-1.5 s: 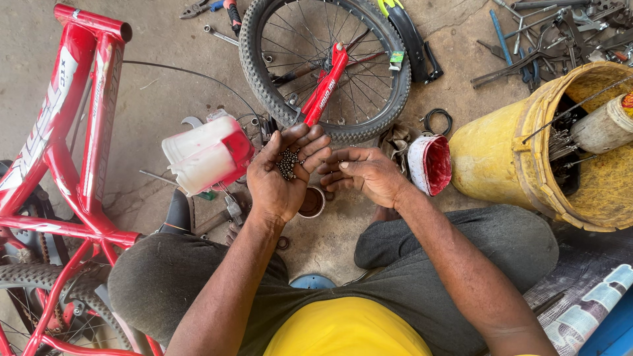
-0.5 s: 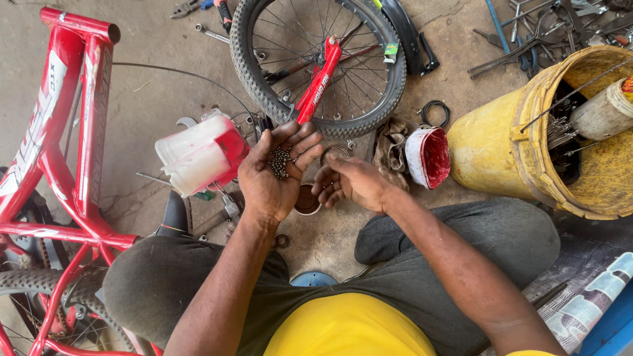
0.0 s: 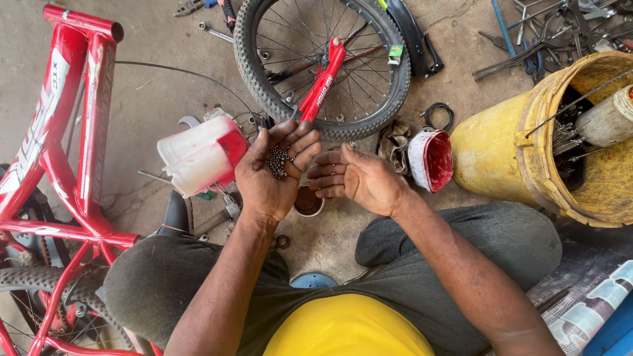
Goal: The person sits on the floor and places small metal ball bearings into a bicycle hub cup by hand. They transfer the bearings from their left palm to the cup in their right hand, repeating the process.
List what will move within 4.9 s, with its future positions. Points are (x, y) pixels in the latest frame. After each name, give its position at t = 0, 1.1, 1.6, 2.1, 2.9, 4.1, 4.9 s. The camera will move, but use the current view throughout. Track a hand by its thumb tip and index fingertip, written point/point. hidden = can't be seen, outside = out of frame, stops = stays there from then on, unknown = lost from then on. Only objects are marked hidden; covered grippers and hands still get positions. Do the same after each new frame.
pile of small steel ball bearings: (277, 162) (274, 159) (274, 161) (280, 184) (321, 205) (320, 207) (301, 191)
few small steel ball bearings: (333, 172) (340, 172) hidden hidden hidden hidden (329, 208)
left hand: (258, 132)/(290, 125) (254, 128)/(288, 121) (251, 129)/(287, 122) (253, 161)/(282, 153) (298, 180)/(328, 172) (306, 188)/(327, 181) (287, 173)/(312, 164)
right hand: (348, 142)/(316, 161) (347, 154)/(324, 162) (313, 180)/(315, 174) (384, 157)/(376, 151) (354, 212)/(353, 205) (334, 206)/(331, 198) (337, 216)/(321, 190)

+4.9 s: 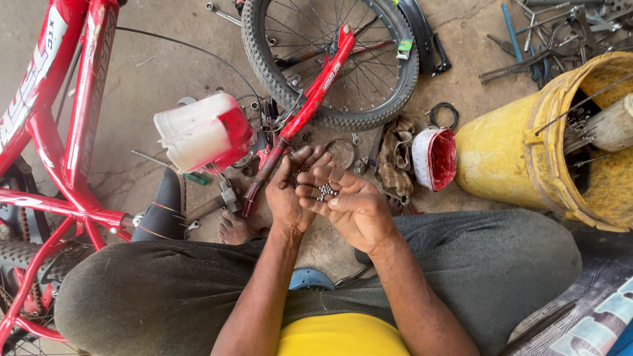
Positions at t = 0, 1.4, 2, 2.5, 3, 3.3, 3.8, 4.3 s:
pile of small steel ball bearings: (296, 177) (268, 172) (273, 173) (284, 174) (280, 173) (273, 173) (280, 175) (281, 175)
few small steel ball bearings: (325, 192) (317, 214) (319, 206) (360, 171) (326, 197) (323, 196) (343, 179) (354, 169)
left hand: (283, 157)/(309, 149) (239, 152)/(267, 136) (245, 153)/(273, 139) (258, 153)/(286, 140) (254, 153)/(280, 140) (246, 154)/(273, 138) (255, 154)/(283, 140) (255, 156)/(283, 142)
right hand: (333, 200)/(317, 173) (316, 191)/(305, 206) (327, 196)/(306, 188) (368, 160)/(361, 151) (352, 167)/(316, 176) (338, 179)/(316, 177) (350, 169)/(341, 157) (366, 157)/(358, 145)

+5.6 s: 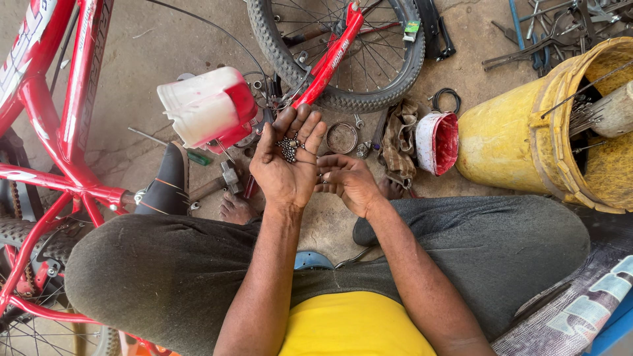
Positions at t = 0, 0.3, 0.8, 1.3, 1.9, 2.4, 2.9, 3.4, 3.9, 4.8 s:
few small steel ball bearings: (322, 180) (359, 155) hidden hidden (341, 152) (337, 158) (337, 158) (335, 180) (364, 155) (340, 161)
right hand: (325, 174)/(319, 163) (360, 148)/(358, 136) (380, 140)/(382, 129) (382, 139)/(385, 126) (350, 144)/(336, 142) (338, 159)/(333, 144) (361, 132)/(330, 140) (337, 163)/(325, 158) (377, 135)/(365, 128) (364, 134)/(331, 141)

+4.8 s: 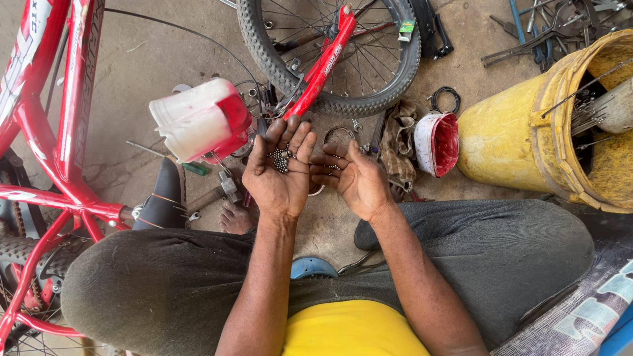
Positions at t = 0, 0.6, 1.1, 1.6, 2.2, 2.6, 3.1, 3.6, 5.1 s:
few small steel ball bearings: (334, 168) (328, 171) (332, 170) (328, 184) (327, 185) (326, 185) (347, 160) (338, 172) hidden
right hand: (357, 140)/(325, 148) (337, 155)/(321, 150) (359, 142)/(323, 150) (351, 154)/(314, 162) (323, 184)/(312, 178) (337, 161)/(314, 167) (365, 136)/(344, 140) (344, 153)/(334, 149) (336, 159)/(327, 149)

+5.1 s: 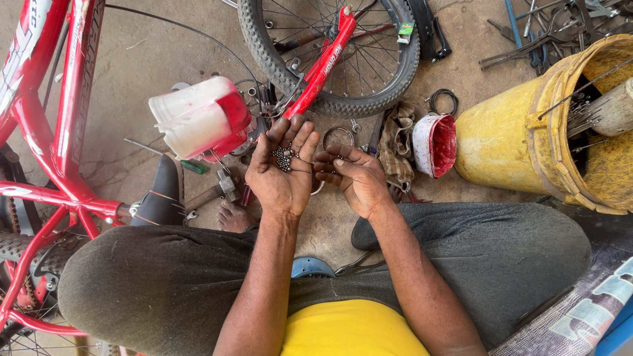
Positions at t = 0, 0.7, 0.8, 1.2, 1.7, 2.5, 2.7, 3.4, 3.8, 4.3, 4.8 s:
few small steel ball bearings: hidden (333, 167) (333, 167) (333, 169) (337, 169) (345, 162) (336, 168) (321, 187) (327, 178) (333, 175) (337, 171)
right hand: (338, 159)/(328, 149) (343, 158)/(326, 147) (341, 163)/(325, 148) (339, 160)/(324, 148) (340, 155)/(332, 149) (372, 135)/(340, 144) (354, 141)/(327, 152) (323, 196)/(311, 177) (335, 157)/(318, 166) (348, 150)/(324, 159) (335, 174)/(327, 160)

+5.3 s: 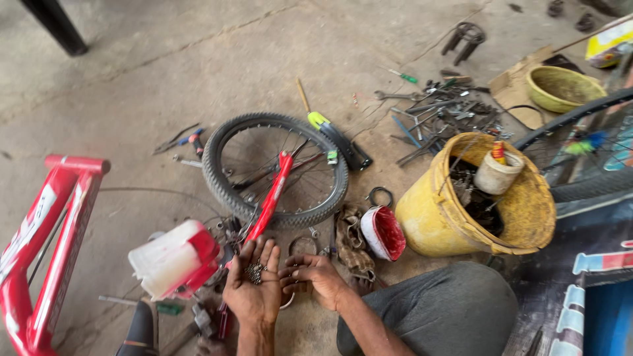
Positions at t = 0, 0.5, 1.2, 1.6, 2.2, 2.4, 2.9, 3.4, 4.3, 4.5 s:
pile of small steel ball bearings: (255, 273) (264, 272) (290, 287) (279, 281) (274, 250) (267, 250) (279, 246) (279, 240) (271, 246) (272, 249)
few small steel ball bearings: hidden hidden (326, 276) (349, 246) (332, 243) (338, 241) (343, 231) (334, 243) (320, 245) (319, 246)
left hand: (232, 258)/(251, 243) (244, 257)/(262, 243) (269, 269)/(291, 253) (263, 261)/(284, 249) (257, 233)/(279, 225) (245, 233)/(266, 220) (261, 227)/(283, 219) (262, 222)/(284, 214) (255, 228)/(277, 220) (257, 229)/(279, 220)
right hand: (293, 272)/(287, 264) (301, 273)/(292, 261) (334, 264)/(327, 257) (358, 235)/(349, 229) (344, 217)/(324, 231) (353, 217)/(332, 230) (345, 217)/(335, 217) (346, 220)/(327, 228) (324, 229)/(311, 229) (325, 237)/(309, 229)

